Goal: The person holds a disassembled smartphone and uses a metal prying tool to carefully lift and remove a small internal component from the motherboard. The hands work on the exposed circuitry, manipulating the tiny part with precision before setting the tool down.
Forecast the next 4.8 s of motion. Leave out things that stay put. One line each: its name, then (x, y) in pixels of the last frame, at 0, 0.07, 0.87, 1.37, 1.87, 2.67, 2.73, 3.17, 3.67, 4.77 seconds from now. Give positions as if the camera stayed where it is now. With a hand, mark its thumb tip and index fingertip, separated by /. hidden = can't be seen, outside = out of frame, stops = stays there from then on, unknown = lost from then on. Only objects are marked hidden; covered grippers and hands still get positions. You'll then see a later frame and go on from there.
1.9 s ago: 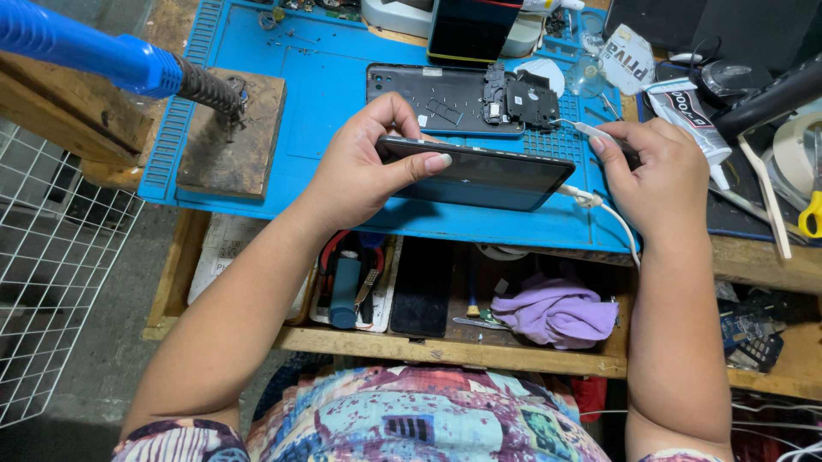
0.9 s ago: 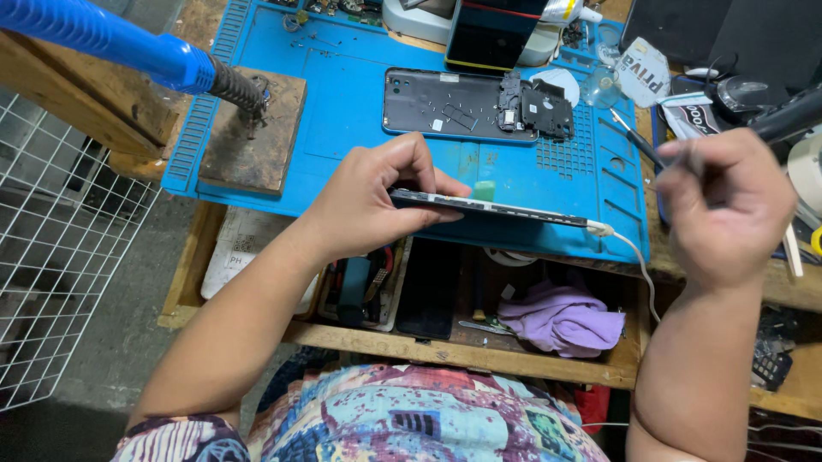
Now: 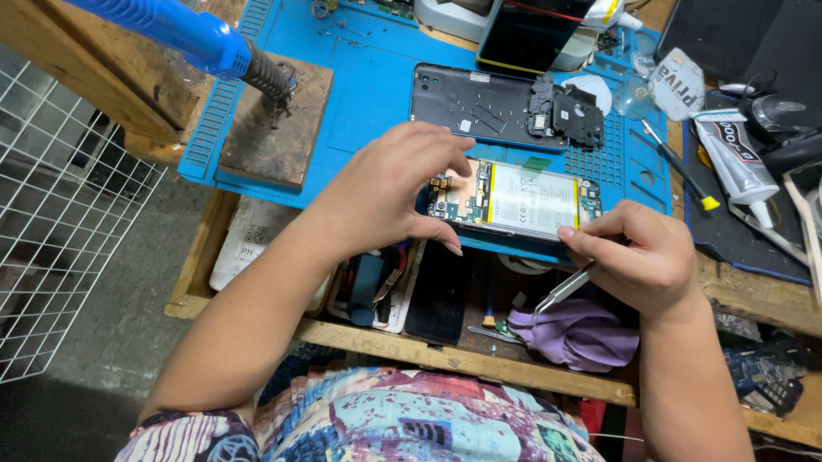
curved-tip metal tweezers: (581, 276) (577, 275) (574, 268) (576, 268) (579, 270) (578, 267) (575, 269) (616, 207) (560, 185) (656, 173)
left hand: (454, 249)/(470, 154) (455, 247)/(465, 156) (454, 232)/(464, 145) (450, 231)/(464, 147) (441, 233)/(451, 157) (432, 224)/(424, 201) (435, 225)/(426, 196) (453, 227)/(469, 131) (458, 237)/(481, 141) (463, 243)/(495, 137)
right hand: (565, 237)/(572, 240) (567, 237)/(571, 238) (584, 259)/(557, 234) (587, 265)/(557, 235) (576, 269)/(555, 242) (568, 266)/(555, 241) (568, 265)/(555, 240) (610, 204)/(626, 171) (579, 197)/(567, 170) (675, 185)/(682, 166)

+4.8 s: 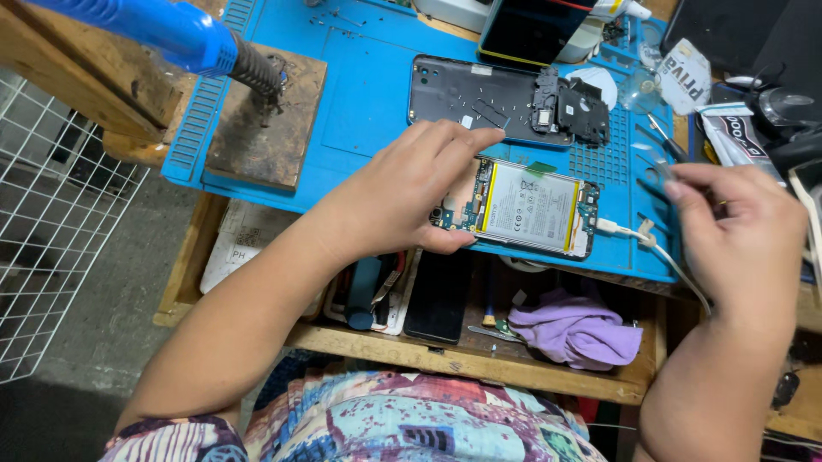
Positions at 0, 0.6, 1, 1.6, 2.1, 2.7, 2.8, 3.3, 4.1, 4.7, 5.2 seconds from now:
curved-tip metal tweezers: (665, 173) (655, 206) stops
straight metal tweezers (prying tool): (809, 244) (809, 244) (752, 207) (684, 164) (629, 130) (638, 141) (637, 140) (638, 142) (636, 143) (632, 146) (630, 146)
left hand: (462, 242)/(498, 133) (471, 238)/(496, 168) (471, 244)/(502, 170) (479, 248)/(483, 190) (474, 247)/(484, 190) (475, 246)/(486, 188) (475, 246)/(491, 187) (475, 248)/(489, 188) stops
right hand: (678, 183)/(687, 163) (748, 220)/(754, 208) (753, 227)/(749, 210) (597, 195)/(584, 189) (510, 176)/(520, 175) (526, 170)/(525, 179) (525, 170)/(524, 179) (524, 172)/(522, 179) (534, 176)/(521, 183) (526, 174)/(521, 181) (519, 177)/(517, 184)

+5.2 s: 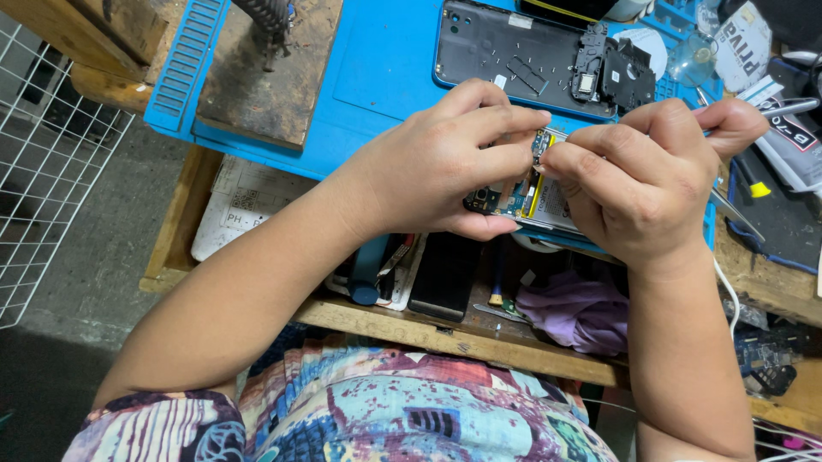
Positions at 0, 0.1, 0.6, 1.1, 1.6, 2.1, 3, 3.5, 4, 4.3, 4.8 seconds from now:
opened smartphone with exposed battery: (542, 187) (542, 188) (541, 188) (541, 187) (540, 187) (541, 187) (541, 186) (541, 188) (583, 189) (600, 160) (598, 132)
straight metal tweezers (prying tool): (709, 124) (708, 126) (707, 126) (708, 128) (705, 126) (709, 129) (710, 129) (707, 130) (679, 135) (664, 138) (725, 136)
left hand: (500, 226)/(524, 165) (499, 226)/(524, 165) (500, 227)/(522, 166) (501, 224)/(523, 163) (498, 227)/(524, 164) (500, 224)/(525, 162) (498, 223)/(524, 161) (498, 225)/(521, 165) (501, 214)/(529, 186) (525, 206)/(603, 101) (582, 197)/(565, 83)
right hand: (564, 151)/(561, 158) (565, 154)/(561, 159) (561, 154)/(560, 158) (561, 155)/(561, 157) (560, 156)/(561, 160) (562, 153)/(561, 157) (560, 152)/(562, 154) (563, 156)/(562, 159) (596, 210)/(608, 139) (640, 178)/(652, 131) (630, 144)/(636, 132)

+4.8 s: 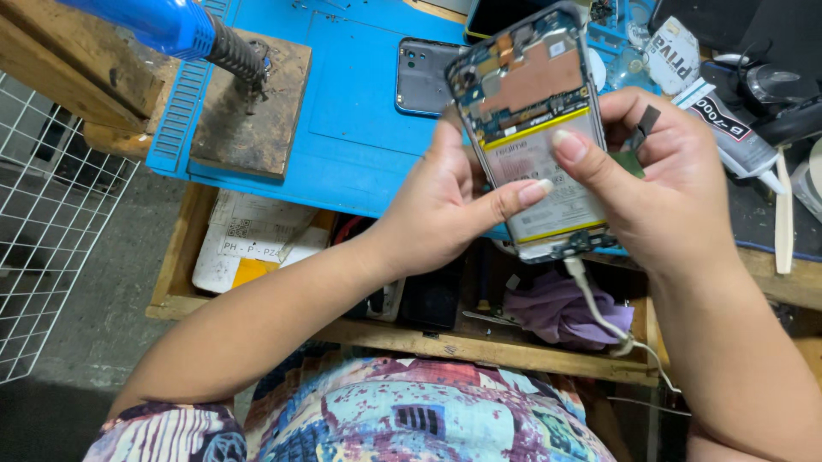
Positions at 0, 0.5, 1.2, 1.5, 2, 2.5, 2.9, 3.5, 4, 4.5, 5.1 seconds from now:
opened smartphone with exposed battery: (537, 139) (560, 138) (496, 122) (452, 82) (471, 188) (478, 170) (482, 183) (471, 182) stops
straight metal tweezers (prying tool): (642, 131) (652, 181) (578, 315) (618, 315) (685, 236) (597, 181) (581, 195) stops
white charging cable: (619, 335) (619, 335) (552, 262) (594, 267) (572, 300) stops
left hand: (531, 197)/(504, 99) (536, 184)/(534, 101) (507, 155)/(484, 115) (463, 107)/(446, 57) (470, 187)/(500, 148) (478, 216)/(495, 117) (468, 231)/(497, 132) (471, 227)/(494, 182) stops
right hand: (564, 145)/(571, 135) (580, 171)/(586, 146) (536, 277)/(548, 279) (570, 283)/(583, 279) (663, 252)/(665, 210) (563, 176)/(563, 169) (537, 181)/(544, 180) (520, 179)/(534, 181) (517, 179)/(529, 181) stops

